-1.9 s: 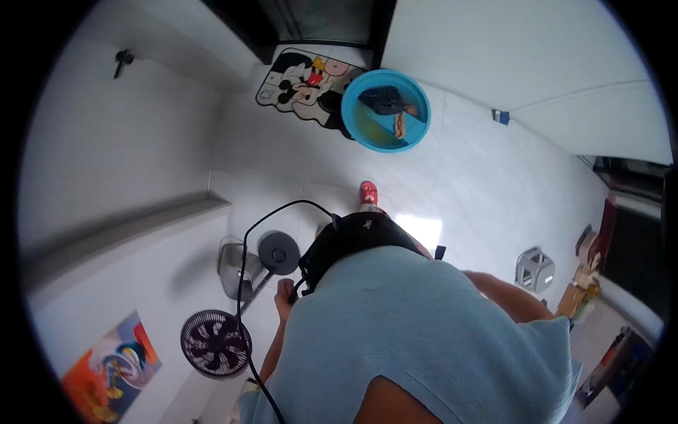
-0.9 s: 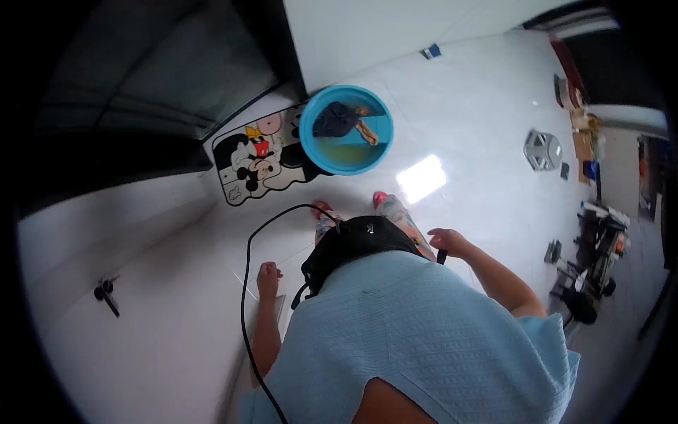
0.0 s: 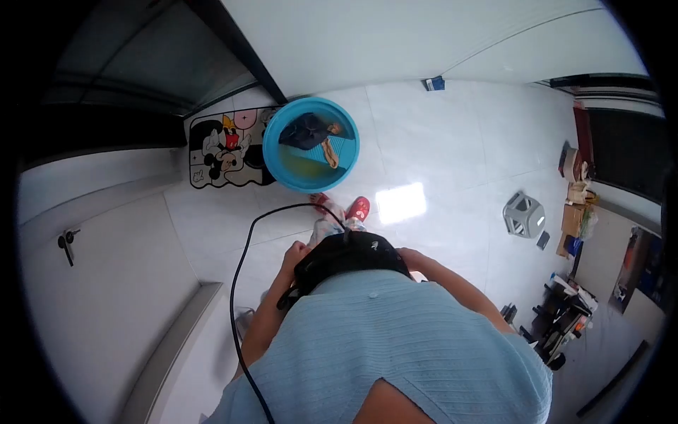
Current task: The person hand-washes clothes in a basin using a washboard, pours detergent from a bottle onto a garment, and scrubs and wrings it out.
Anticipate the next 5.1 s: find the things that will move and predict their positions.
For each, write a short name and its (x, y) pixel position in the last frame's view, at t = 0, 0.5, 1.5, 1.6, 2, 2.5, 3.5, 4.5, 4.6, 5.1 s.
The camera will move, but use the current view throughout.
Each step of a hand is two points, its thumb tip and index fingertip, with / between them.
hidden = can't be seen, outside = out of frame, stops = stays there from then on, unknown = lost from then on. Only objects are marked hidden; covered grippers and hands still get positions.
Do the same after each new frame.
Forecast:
tan sock: (329, 154) (329, 154) (329, 154) (329, 154) (330, 155) (313, 170) hidden hidden hidden hidden
tan sock: (334, 128) (334, 128) (334, 128) (334, 128) (334, 128) (334, 128) (337, 128) (309, 169) (308, 176) hidden
left hand: (309, 247)/(305, 248) (328, 247)/(332, 245) (432, 229)/(434, 229) (406, 221)/(407, 220) (349, 194)/(346, 193) (374, 182)/(364, 179) stops
right hand: (391, 265)/(388, 256) (420, 210)/(416, 213) (458, 150)/(455, 153) (421, 143)/(416, 144) (336, 158)/(326, 154) (309, 171)/(303, 169) (336, 133)/(331, 130) (308, 169)/(307, 173) (307, 173)/(306, 178) (329, 149)/(322, 152)

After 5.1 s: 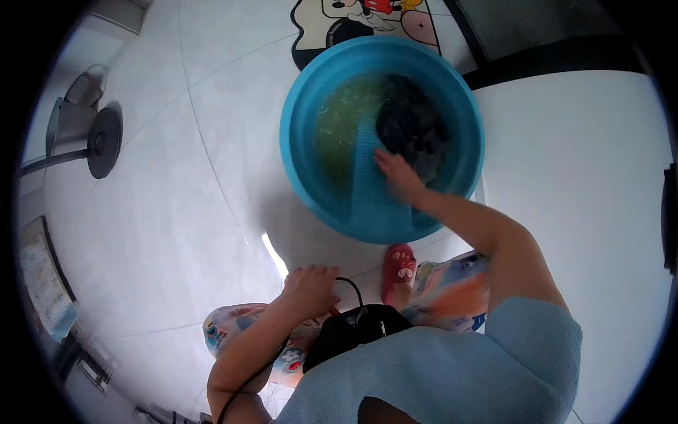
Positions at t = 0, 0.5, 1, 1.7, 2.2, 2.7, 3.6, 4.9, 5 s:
left hand: (338, 298)/(335, 273) (330, 297)/(326, 270) (333, 294)/(330, 265) (333, 292)/(331, 264) (332, 291)/(329, 259) (329, 283)/(338, 261) (327, 279)/(326, 249) (330, 266)/(327, 229) (331, 266)/(326, 227)
right hand: (386, 173)/(377, 159) (367, 137)/(369, 118) (371, 142)/(369, 124) (367, 163)/(366, 143) (373, 174)/(367, 156) (377, 181)/(364, 165) (364, 163)/(361, 140) (416, 126)/(414, 114) (416, 118)/(412, 107)

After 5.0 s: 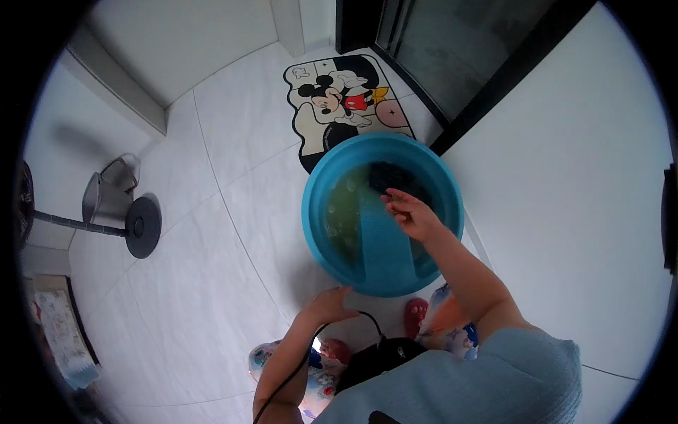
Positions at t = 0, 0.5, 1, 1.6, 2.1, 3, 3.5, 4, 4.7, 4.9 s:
tan sock: hidden hidden hidden (336, 235) (321, 238) (253, 272) (262, 296) stops
dark navy garment: (396, 178) (396, 178) (396, 178) (396, 178) (396, 178) (387, 180) (401, 199) (385, 213) (382, 212) (385, 207)
left hand: (356, 315)/(348, 288) (358, 310)/(350, 288) (353, 305)/(347, 287) (328, 249)/(323, 239) (288, 242)/(291, 244) (279, 279)/(271, 276) (307, 290)/(296, 277) (320, 245)/(307, 240) stops
right hand: (394, 195)/(391, 188) (411, 178)/(411, 194) (402, 176)/(405, 190) (339, 240)/(330, 224) (343, 224)/(341, 222) (391, 198)/(398, 180) (405, 188)/(403, 192) (407, 239)/(395, 223) (362, 195)/(371, 192) (367, 183)/(374, 168)

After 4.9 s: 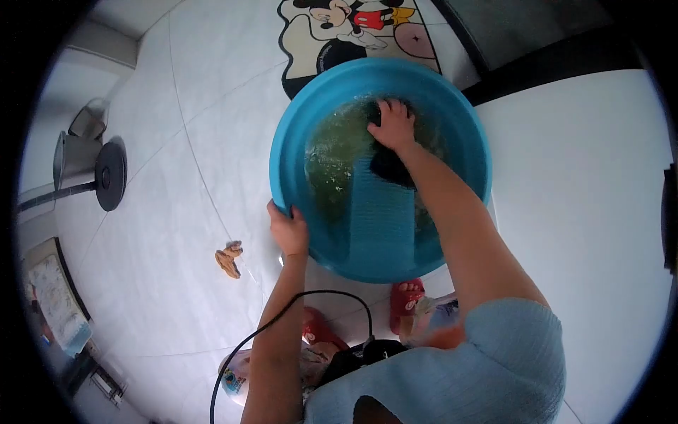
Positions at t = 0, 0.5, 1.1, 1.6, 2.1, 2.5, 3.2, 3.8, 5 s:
dark navy garment: (390, 157) (401, 194) (408, 158) (424, 164) (395, 162) (402, 174) (388, 172) (407, 160) (379, 150)
right hand: (370, 123)/(383, 104) (400, 228)/(397, 212) (376, 142)/(372, 128) (357, 158)/(363, 152) (419, 152)/(434, 147) (388, 212)/(388, 196) (359, 158)/(359, 145) (351, 165)/(357, 159) (379, 130)/(392, 115)

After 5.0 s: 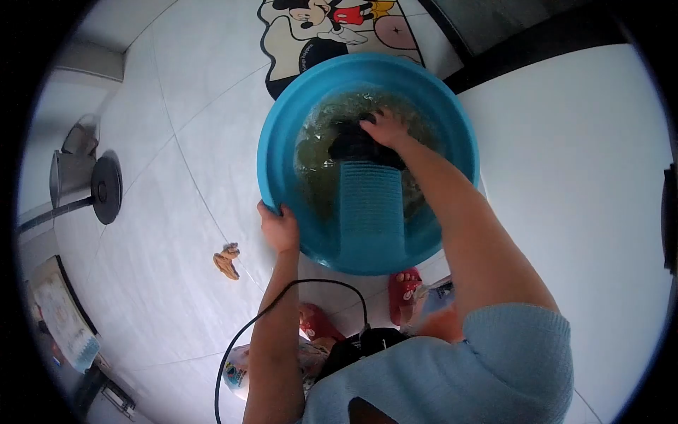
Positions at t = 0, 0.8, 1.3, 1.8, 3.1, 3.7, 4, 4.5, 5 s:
dark navy garment: (362, 144) (352, 164) (367, 164) (353, 153) (391, 128) (367, 149) (369, 151) (355, 147) (355, 157)
right hand: (363, 124)/(375, 108) (350, 143)/(361, 137) (390, 195)/(372, 170) (350, 149)/(356, 138) (398, 147)/(403, 132) (353, 205)/(350, 192) (341, 143)/(351, 137) (370, 139)/(366, 117) (346, 184)/(351, 174)

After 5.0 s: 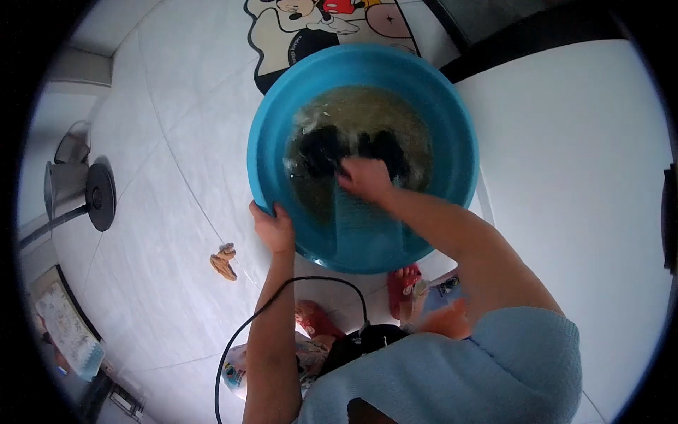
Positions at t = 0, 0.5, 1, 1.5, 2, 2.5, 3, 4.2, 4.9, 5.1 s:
dark navy garment: (350, 152) (342, 146) (336, 147) (339, 141) (349, 146) (360, 172) (391, 174) (389, 189) (423, 143) (438, 157)
left hand: (276, 203)/(259, 198) (276, 203)/(259, 199) (275, 204)/(259, 198) (275, 203)/(259, 199) (275, 204)/(260, 200) (305, 204)/(279, 187) (306, 168)/(308, 157) (322, 215)/(313, 207) (276, 159)/(267, 148) (324, 207)/(306, 202)
right hand: (341, 180)/(346, 169) (373, 142)/(383, 124) (351, 178)/(356, 162) (383, 166)/(376, 145) (342, 156)/(355, 143) (380, 152)/(368, 151) (440, 146)/(429, 127) (460, 205)/(459, 191) (526, 126)/(522, 122) (540, 135)/(534, 133)

